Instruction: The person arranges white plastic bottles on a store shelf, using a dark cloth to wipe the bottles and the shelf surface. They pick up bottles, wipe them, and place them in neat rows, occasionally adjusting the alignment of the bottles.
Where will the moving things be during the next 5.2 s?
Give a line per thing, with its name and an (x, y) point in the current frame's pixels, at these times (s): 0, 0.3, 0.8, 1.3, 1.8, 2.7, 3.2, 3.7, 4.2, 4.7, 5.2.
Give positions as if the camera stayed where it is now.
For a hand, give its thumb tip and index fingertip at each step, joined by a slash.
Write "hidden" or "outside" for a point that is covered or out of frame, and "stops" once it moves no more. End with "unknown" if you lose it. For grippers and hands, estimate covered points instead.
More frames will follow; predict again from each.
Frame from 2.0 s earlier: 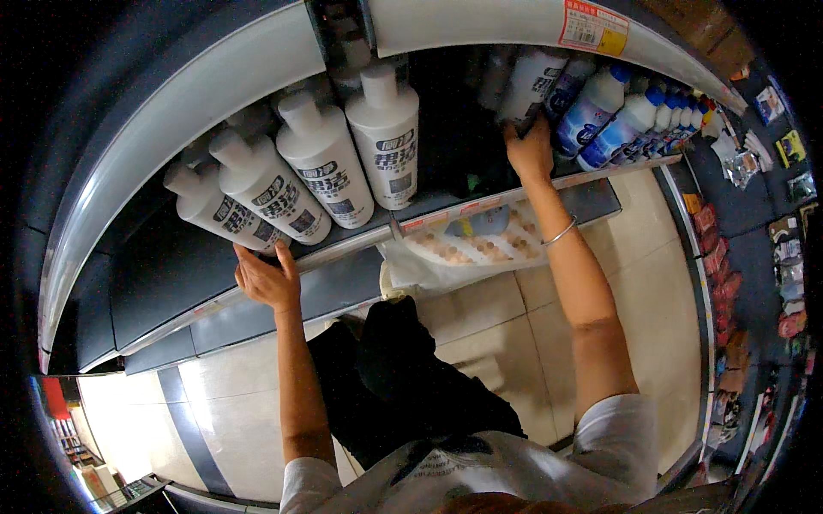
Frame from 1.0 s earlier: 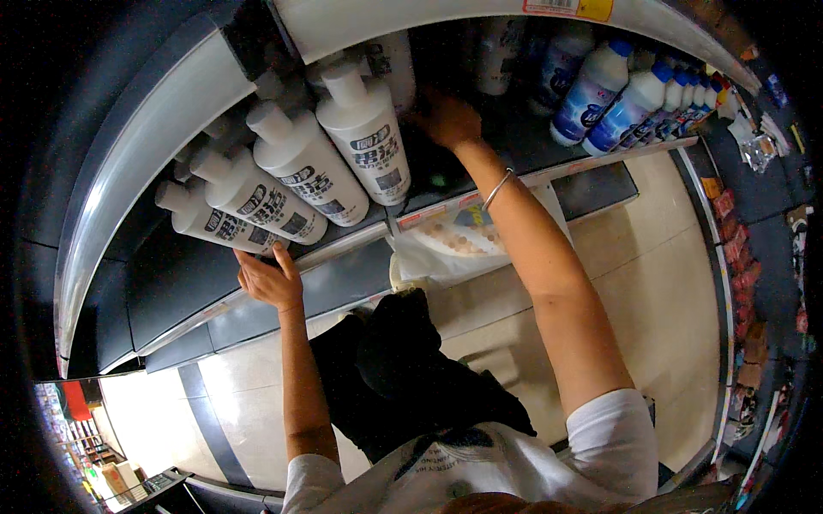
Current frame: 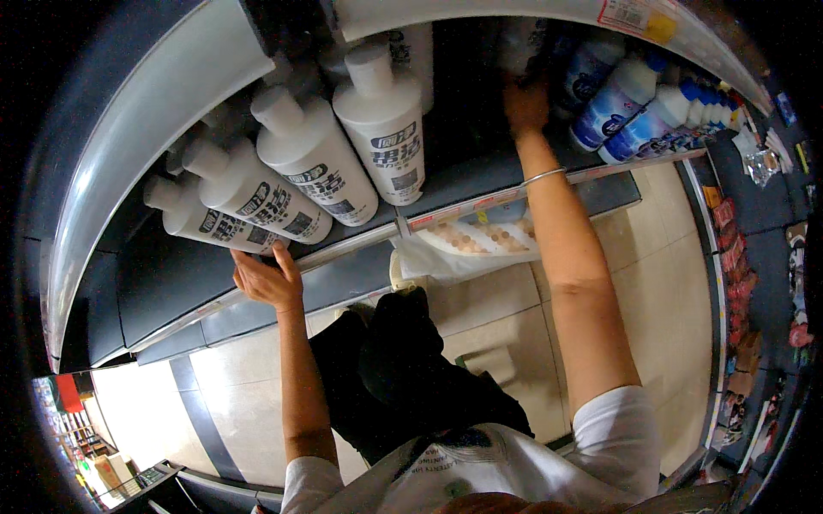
white bottle with black lettering: (522, 46) (525, 46) (481, 65) (418, 76) (427, 83) (427, 83) (427, 83) hidden hidden hidden hidden
white bottle with black lettering: hidden hidden hidden (495, 43) (497, 49) (504, 78) (455, 104) (447, 107) (447, 109) (446, 108) (444, 117)
dark green-black cloth: (491, 186) (491, 186) (491, 186) (491, 186) (489, 187) (487, 188) (460, 248) (458, 242) (446, 241) (434, 275) (552, 324)
left hand: (275, 241)/(230, 242) (276, 239)/(230, 240) (275, 240)/(229, 241) (273, 240)/(227, 241) (273, 243)/(227, 245) (279, 237)/(231, 238) (279, 237)/(232, 238) (279, 237)/(231, 240) (280, 236)/(233, 238) (281, 238)/(234, 237) (358, 280)/(342, 264)
right hand: (496, 70)/(528, 69) (493, 69)/(520, 57) (463, 109)/(495, 81) (421, 138)/(439, 97) (470, 65)/(502, 52) (473, 130)/(494, 95) (443, 171)/(468, 125) (434, 175)/(461, 124) (435, 173)/(465, 126) (440, 164)/(469, 127) (583, 292)/(569, 279)

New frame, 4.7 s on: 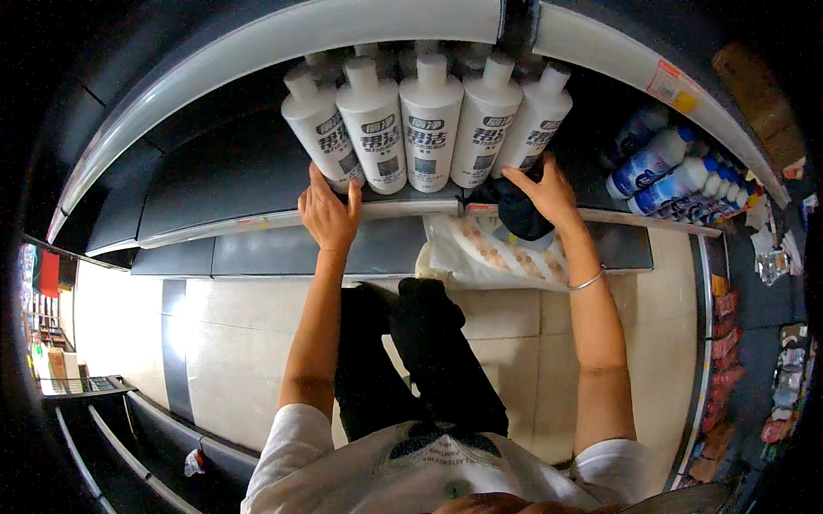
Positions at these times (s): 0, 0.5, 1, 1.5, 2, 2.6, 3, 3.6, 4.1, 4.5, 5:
dark green-black cloth: (522, 209) (564, 323) (595, 370) (574, 137) (586, 124) (573, 205) (543, 222) (592, 218) (401, 267) (458, 298) (477, 297)
left hand: (352, 183)/(312, 164) (407, 241)/(401, 222) (464, 268)/(469, 267) (442, 287)/(440, 287) (439, 293)/(434, 288) (465, 298)/(462, 289) (451, 291)/(448, 284) (450, 302)/(454, 295) (412, 277)/(397, 270) (442, 282)/(440, 279) (469, 304)/(461, 285)
right hand: (507, 170)/(535, 151) (587, 323)/(578, 307) (613, 360)/(604, 345) (526, 139)/(532, 126) (533, 105)/(543, 87) (553, 205)/(565, 200) (535, 205)/(558, 202) (578, 210)/(591, 215) (448, 298)/(430, 284) (591, 229)/(577, 228) (610, 207)/(644, 206)

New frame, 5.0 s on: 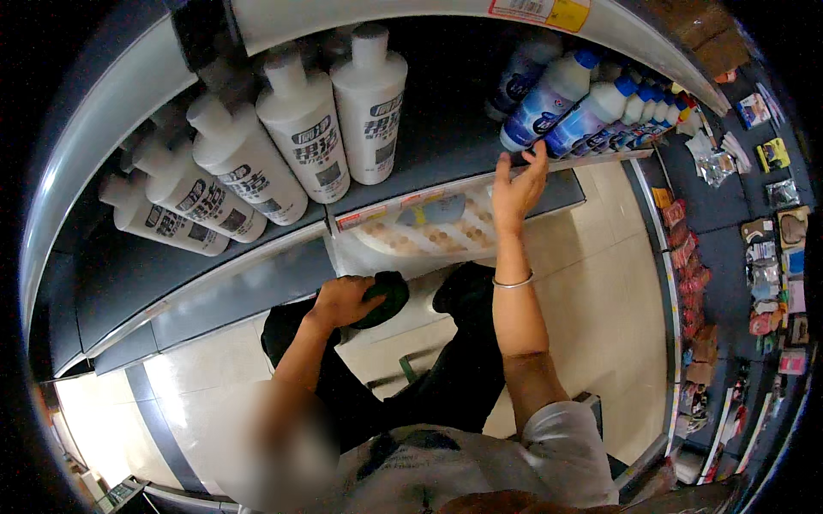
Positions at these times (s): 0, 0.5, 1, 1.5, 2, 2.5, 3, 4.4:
dark green-black cloth: (382, 297) (376, 277) (375, 285) (379, 273) (371, 286) (371, 286) (380, 275) (374, 248)
blue-capped bottle with blue label: (548, 102) (544, 98) (473, 82) hidden hidden hidden hidden hidden
blue-capped bottle with blue label: (521, 78) (521, 78) (521, 78) (521, 78) (521, 78) (499, 69) (399, 69) hidden
blue-capped bottle with blue label: hidden hidden hidden hidden hidden (537, 74) hidden (409, 68)
left hand: (383, 300)/(372, 282) (378, 284)/(366, 267) (377, 292)/(365, 278) (377, 283)/(366, 270) (368, 292)/(358, 281) (368, 293)/(359, 280) (377, 284)/(367, 273) (360, 248)/(352, 235)
right hand: (503, 154)/(543, 142) (498, 133)/(543, 132) (442, 125)/(476, 107) (386, 69)/(389, 41) (477, 107)/(513, 100) (470, 93)/(507, 84) (386, 87)/(404, 65) (399, 119)/(420, 96)

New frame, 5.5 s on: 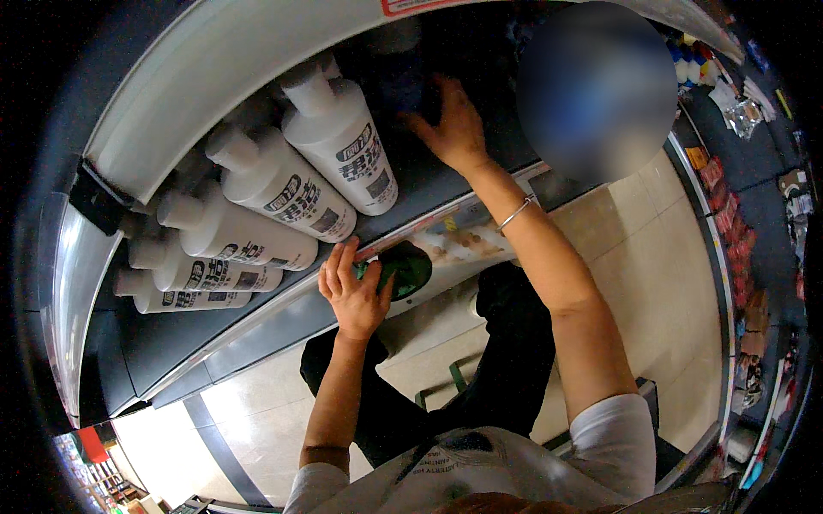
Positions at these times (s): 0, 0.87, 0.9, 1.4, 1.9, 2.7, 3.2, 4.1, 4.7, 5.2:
blue-capped bottle with blue label: (396, 71) (369, 74) (369, 74) (369, 74) (369, 74) (369, 74) (369, 74) (369, 74) (369, 74) hidden
blue-capped bottle with blue label: hidden (600, 96) (600, 96) (600, 96) (600, 96) (600, 96) (600, 96) (594, 90) (524, 84) (383, 86)
right hand: (410, 113)/(434, 76) (435, 94)/(464, 64) (438, 92)/(465, 62) (421, 66)/(438, 40) (462, 62)/(484, 42) (441, 55)/(469, 33) (433, 78)/(449, 49) (574, 124)/(601, 121) (492, 130)/(545, 115) (407, 147)/(435, 97)

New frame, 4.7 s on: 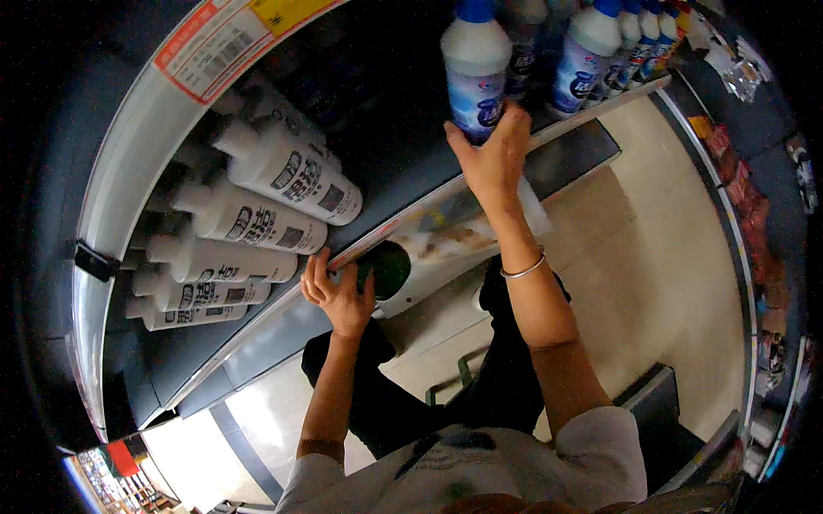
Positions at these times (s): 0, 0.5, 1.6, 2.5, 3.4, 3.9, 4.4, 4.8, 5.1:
blue-capped bottle with blue label: (476, 71) (336, 100) (320, 105) (320, 105) (320, 105) (320, 105) hidden hidden hidden
blue-capped bottle with blue label: (522, 46) (522, 46) (521, 45) (364, 77) stops
blue-capped bottle with blue label: (585, 57) (585, 57) (585, 57) (585, 57) (586, 53) (427, 92) (329, 125) (335, 123) (335, 123)
right hand: (450, 124)/(503, 99) (371, 154)/(387, 101) (498, 83)/(541, 71) (375, 129)/(402, 86) (549, 98)/(588, 94) (433, 153)/(467, 124) (378, 183)/(390, 147) (473, 77)/(505, 59) (470, 62)/(510, 49)

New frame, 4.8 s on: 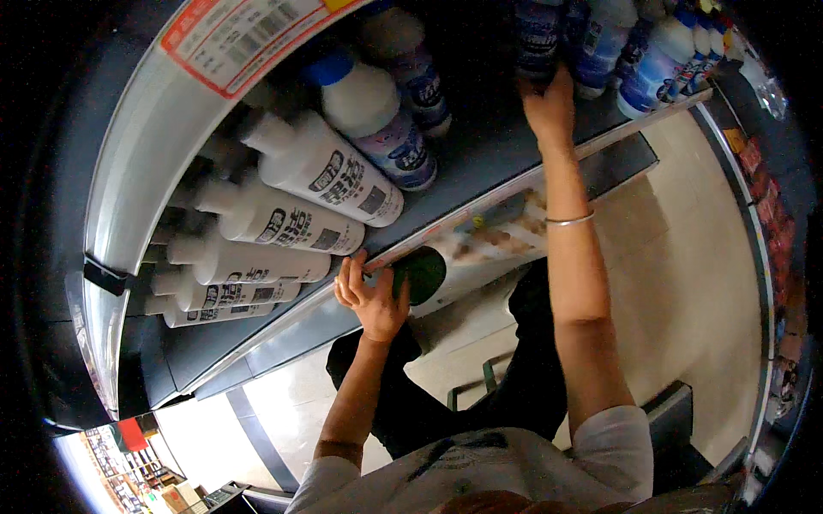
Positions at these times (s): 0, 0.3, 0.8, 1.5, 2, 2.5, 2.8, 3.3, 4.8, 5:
blue-capped bottle with blue label: (377, 122) (377, 122) (377, 122) (377, 122) (382, 140) (387, 135) (375, 126) stops
blue-capped bottle with blue label: (539, 39) (539, 31) (445, 97) (444, 92) (439, 130) (446, 120) (436, 92) stops
right hand: (516, 77)/(549, 60) (515, 61)/(555, 50) (449, 170)/(479, 132) (455, 144)/(496, 97) (349, 88)/(367, 24) (374, 84)/(395, 30) (444, 63)/(463, 18) (480, 95)/(517, 62) (475, 51)/(488, 33) (477, 46)/(497, 31)

